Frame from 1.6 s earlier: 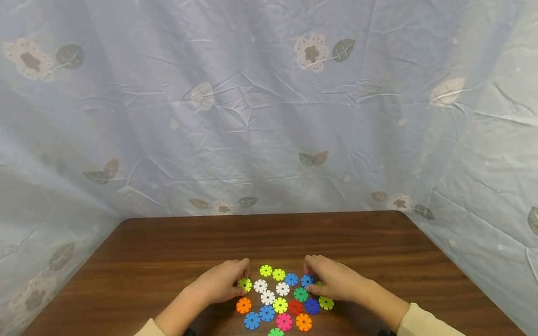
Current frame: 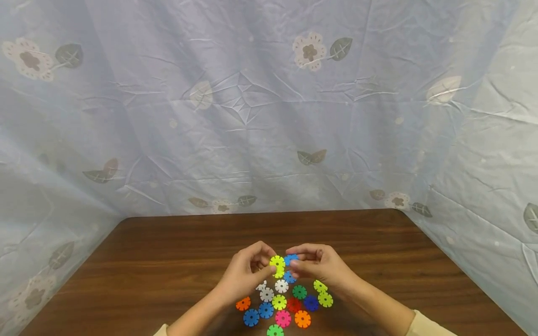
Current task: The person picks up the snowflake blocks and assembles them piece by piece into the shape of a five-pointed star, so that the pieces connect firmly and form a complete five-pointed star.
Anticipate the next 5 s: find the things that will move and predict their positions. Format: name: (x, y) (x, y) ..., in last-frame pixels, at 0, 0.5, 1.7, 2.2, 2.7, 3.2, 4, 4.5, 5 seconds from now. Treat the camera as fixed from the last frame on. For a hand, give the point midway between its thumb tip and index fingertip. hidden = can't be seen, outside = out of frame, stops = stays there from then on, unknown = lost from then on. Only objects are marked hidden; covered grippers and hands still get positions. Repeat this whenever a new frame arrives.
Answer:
yellow snowflake block: (277, 263) (278, 263) (275, 263) (269, 256) (261, 252) (266, 254) stops
light blue snowflake block: (292, 260) (291, 260) (287, 260) (280, 251) (270, 246) (275, 246) stops
yellow snowflake block: (320, 286) (320, 286) (320, 286) (320, 286) (320, 286) (320, 285) (287, 253) (283, 253) (281, 254)
left hand: (277, 262) (278, 263) (275, 263) (268, 253) (262, 250) (267, 251) (272, 251) stops
right hand: (288, 257) (287, 258) (282, 258) (290, 253) (317, 282) (316, 287) (284, 253) (281, 254) (278, 255)

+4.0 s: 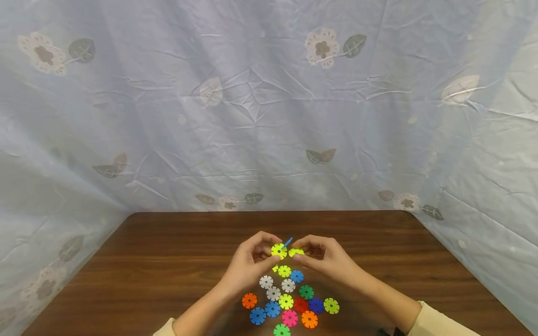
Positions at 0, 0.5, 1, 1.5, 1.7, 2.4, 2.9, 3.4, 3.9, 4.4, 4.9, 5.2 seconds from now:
yellow snowflake block: (279, 251) (278, 252) (276, 252) (280, 249) (281, 251) (267, 241) (263, 245) (261, 249) (259, 246) (259, 246) hidden hidden
light blue snowflake block: (288, 243) (287, 245) (285, 245) (288, 240) (289, 241) (271, 232) (264, 237) stops
yellow snowflake block: (296, 253) (292, 252) (290, 254) (284, 247) (282, 245) (276, 238) (269, 242) stops
yellow snowflake block: (331, 305) (331, 305) (331, 305) (331, 305) (331, 305) (331, 305) (332, 304) (334, 292) (323, 276) (314, 266) (307, 263) (304, 264)
white snowflake block: (266, 282) (266, 282) (266, 282) (266, 282) (266, 282) (266, 282) (266, 282) (266, 282) (266, 282) (268, 274) (287, 265) (289, 264)
left hand: (280, 250) (280, 251) (280, 251) (282, 250) (284, 252) (268, 242) (260, 247) (259, 247) (268, 282) (268, 274) (286, 264) (289, 263)
right hand: (292, 252) (289, 254) (286, 255) (288, 250) (289, 250) (326, 297) (325, 305) (327, 292) (317, 277) (307, 270) (301, 266) (299, 267)

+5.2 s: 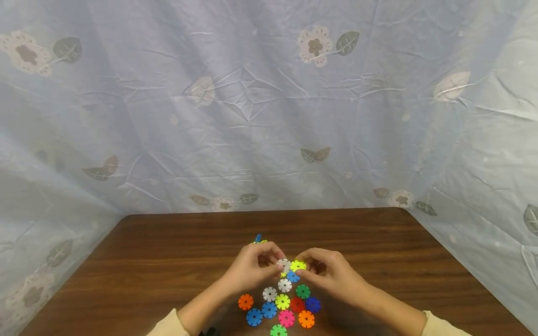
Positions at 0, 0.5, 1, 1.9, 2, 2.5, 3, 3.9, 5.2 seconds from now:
yellow snowflake block: (298, 267) (295, 266) (294, 260) (286, 243) (286, 244) (286, 246) (284, 246) (287, 251) (281, 239)
white snowflake block: (283, 266) (282, 265) (282, 259) (275, 248) (275, 248) (275, 251) (273, 251) (276, 255) (271, 247)
green snowflake block: (303, 291) (303, 291) (303, 291) (303, 291) (303, 291) (299, 293) (297, 295) (301, 299) (292, 262)
left hand: (284, 264) (284, 263) (284, 257) (277, 249) (276, 249) (276, 251) (274, 251) (277, 256) (273, 247)
right hand: (294, 268) (291, 268) (290, 262) (303, 285) (301, 290) (299, 293) (292, 294) (298, 299) (288, 261)

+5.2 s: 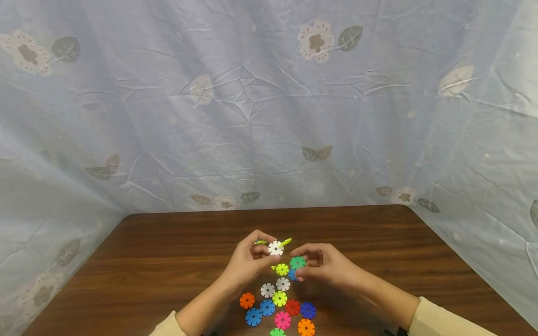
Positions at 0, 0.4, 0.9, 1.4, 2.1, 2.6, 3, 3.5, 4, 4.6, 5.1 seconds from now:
yellow snowflake block: (286, 242) (284, 245) (288, 248) (288, 244) (296, 245) (287, 235) (286, 238) (286, 241) stops
white snowflake block: (276, 248) (277, 254) (279, 255) (279, 252) (287, 253) (280, 244) (283, 246) (284, 250) stops
green snowflake block: (298, 263) (293, 255) (293, 255) (291, 251) (294, 253) (290, 244) (291, 243) (291, 247) stops
light blue snowflake block: (293, 274) (293, 274) (293, 274) (293, 274) (293, 274) (293, 274) (293, 274) (296, 276) (301, 272) (298, 269) (298, 256)
yellow snowflake block: (273, 267) (273, 267) (273, 267) (273, 267) (273, 267) (273, 267) (273, 267) (273, 267) (273, 267) (270, 269) (275, 256)
left hand: (277, 249) (277, 254) (282, 256) (284, 251) (288, 253) (284, 245) (281, 246) (282, 251) (273, 259) (269, 265) (274, 251)
right hand: (293, 262) (290, 253) (288, 255) (285, 251) (293, 252) (297, 250) (294, 274) (293, 277) (299, 273) (295, 268) (296, 256)

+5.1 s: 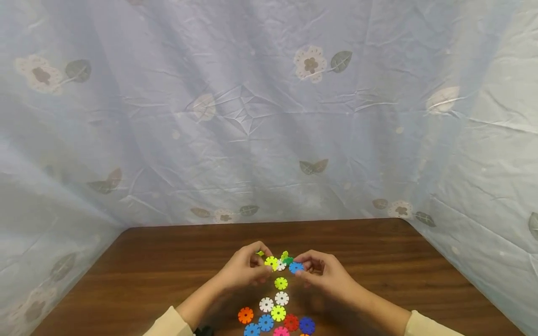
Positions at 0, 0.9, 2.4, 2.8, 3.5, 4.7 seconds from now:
light blue snowflake block: (296, 268) (290, 265) (279, 251) (276, 249) stops
yellow snowflake block: (272, 263) (276, 263) (268, 253) stops
yellow snowflake block: (281, 283) (281, 283) (281, 283) (281, 283) (281, 284) (279, 257)
left hand: (271, 262) (275, 261) (272, 254) (270, 252) (268, 253) (265, 251)
right hand: (293, 268) (289, 266) (286, 261) (279, 281) (278, 284) (279, 257)

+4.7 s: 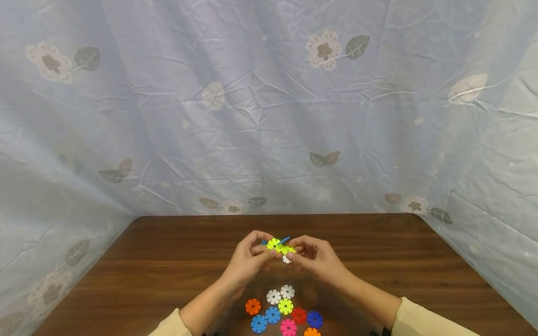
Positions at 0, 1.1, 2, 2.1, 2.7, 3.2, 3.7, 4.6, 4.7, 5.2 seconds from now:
light blue snowflake block: (284, 240) (288, 239) (271, 257) (271, 256) (269, 257) (269, 257) (269, 257) hidden hidden hidden
yellow snowflake block: (274, 245) (278, 244) (266, 265) (266, 264) (263, 267) (263, 267) (263, 267) hidden hidden hidden
yellow snowflake block: (288, 250) hidden (274, 264) (274, 264) (272, 264) (272, 264) (272, 264) hidden hidden hidden
dark blue snowflake block: (314, 319) (314, 319) (314, 319) (314, 319) (314, 308) (309, 291) (305, 286) (300, 272) (300, 272) (295, 260)
orange snowflake block: (253, 306) (253, 306) (253, 306) (253, 306) (253, 306) (254, 306) (252, 299) (285, 272) (284, 272) (280, 260)
left hand: (273, 244) (280, 245) (264, 269) (263, 269) (261, 279) (254, 306) (255, 298) (285, 269) (285, 269) (281, 258)
right hand: (287, 250) (287, 249) (313, 317) (311, 319) (310, 308) (303, 292) (300, 286) (295, 273) (295, 272) (291, 261)

